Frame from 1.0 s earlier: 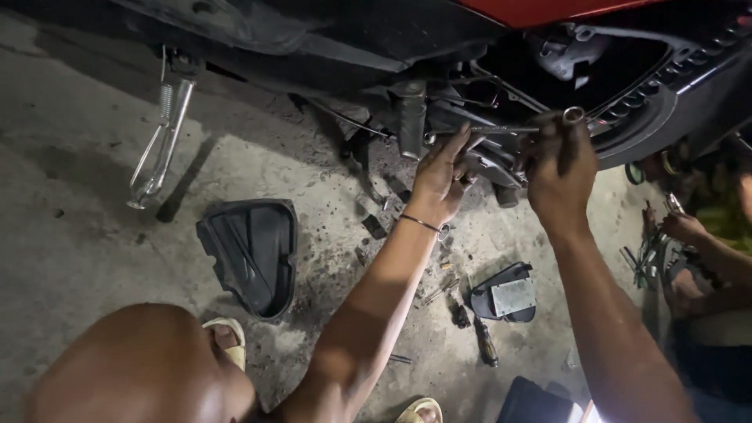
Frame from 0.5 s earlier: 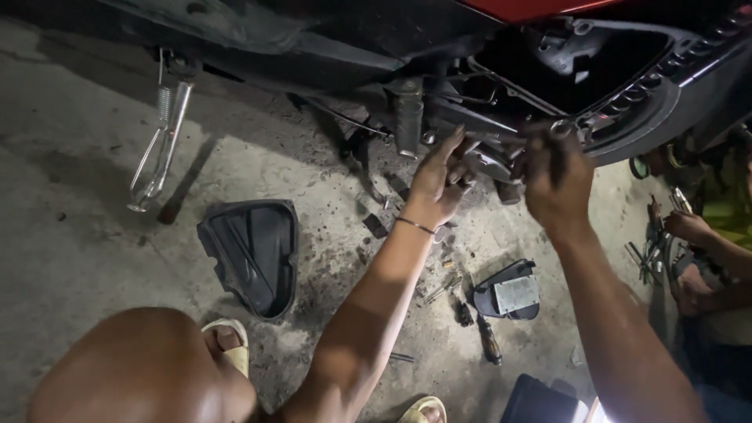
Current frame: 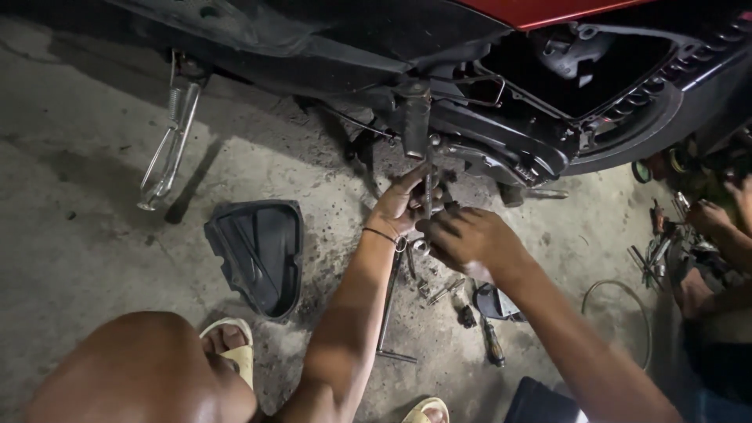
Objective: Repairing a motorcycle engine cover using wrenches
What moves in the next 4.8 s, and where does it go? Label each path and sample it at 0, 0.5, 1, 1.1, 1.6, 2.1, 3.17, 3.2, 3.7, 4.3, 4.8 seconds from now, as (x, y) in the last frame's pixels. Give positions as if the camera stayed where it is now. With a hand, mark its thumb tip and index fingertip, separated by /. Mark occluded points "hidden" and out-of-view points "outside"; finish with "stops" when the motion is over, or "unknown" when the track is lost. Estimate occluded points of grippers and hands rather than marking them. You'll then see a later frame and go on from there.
metal socket wrench: (429, 196) (502, 142) (512, 125) (513, 123) (486, 162) (438, 192) (495, 150) (488, 156) (434, 192) (510, 129) (480, 169)
left hand: (430, 167)/(427, 184) (470, 136)/(471, 138) (474, 132)/(475, 128) (472, 128)/(473, 125) (458, 145)/(464, 148) (437, 161)/(436, 189) (466, 143)/(473, 143) (463, 143)/(469, 148) (435, 166)/(432, 179) (480, 127)/(479, 129) (459, 148)/(462, 147)
right hand: (438, 238)/(440, 232) (552, 147)/(532, 142) (559, 120)/(543, 111) (556, 119)/(540, 112) (502, 171)/(509, 178) (447, 226)/(448, 222) (515, 147)/(513, 158) (506, 160)/(506, 168) (447, 230)/(449, 223) (545, 118)/(526, 124) (505, 180)/(492, 177)

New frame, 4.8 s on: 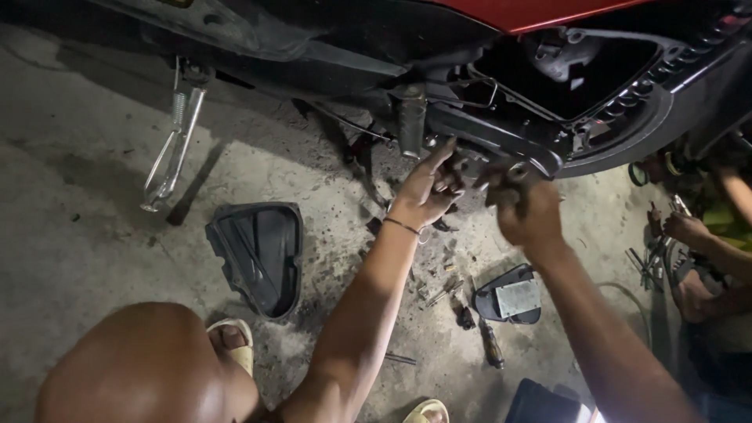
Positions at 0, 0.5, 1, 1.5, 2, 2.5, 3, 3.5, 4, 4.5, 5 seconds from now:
metal socket wrench: (474, 168) (427, 194) (501, 133) (487, 151) (424, 195) (496, 138) (495, 138) (427, 193) (490, 149) (498, 136) (434, 193)
left hand: (454, 148)/(457, 148) (426, 162)/(424, 181) (474, 128)/(470, 136) (464, 138)/(466, 142) (426, 167)/(425, 185) (475, 128)/(469, 139) (466, 132)/(468, 137) (429, 163)/(422, 179) (465, 138)/(462, 145) (466, 131)/(469, 137) (432, 159)/(429, 178)
right hand: (497, 178)/(485, 175) (440, 230)/(437, 228) (539, 128)/(531, 132) (525, 150)/(517, 154) (433, 242)/(438, 236) (530, 139)/(517, 138) (529, 135)/(519, 143) (435, 232)/(440, 229) (520, 158)/(513, 153) (529, 127)/(524, 132) (444, 224)/(446, 216)

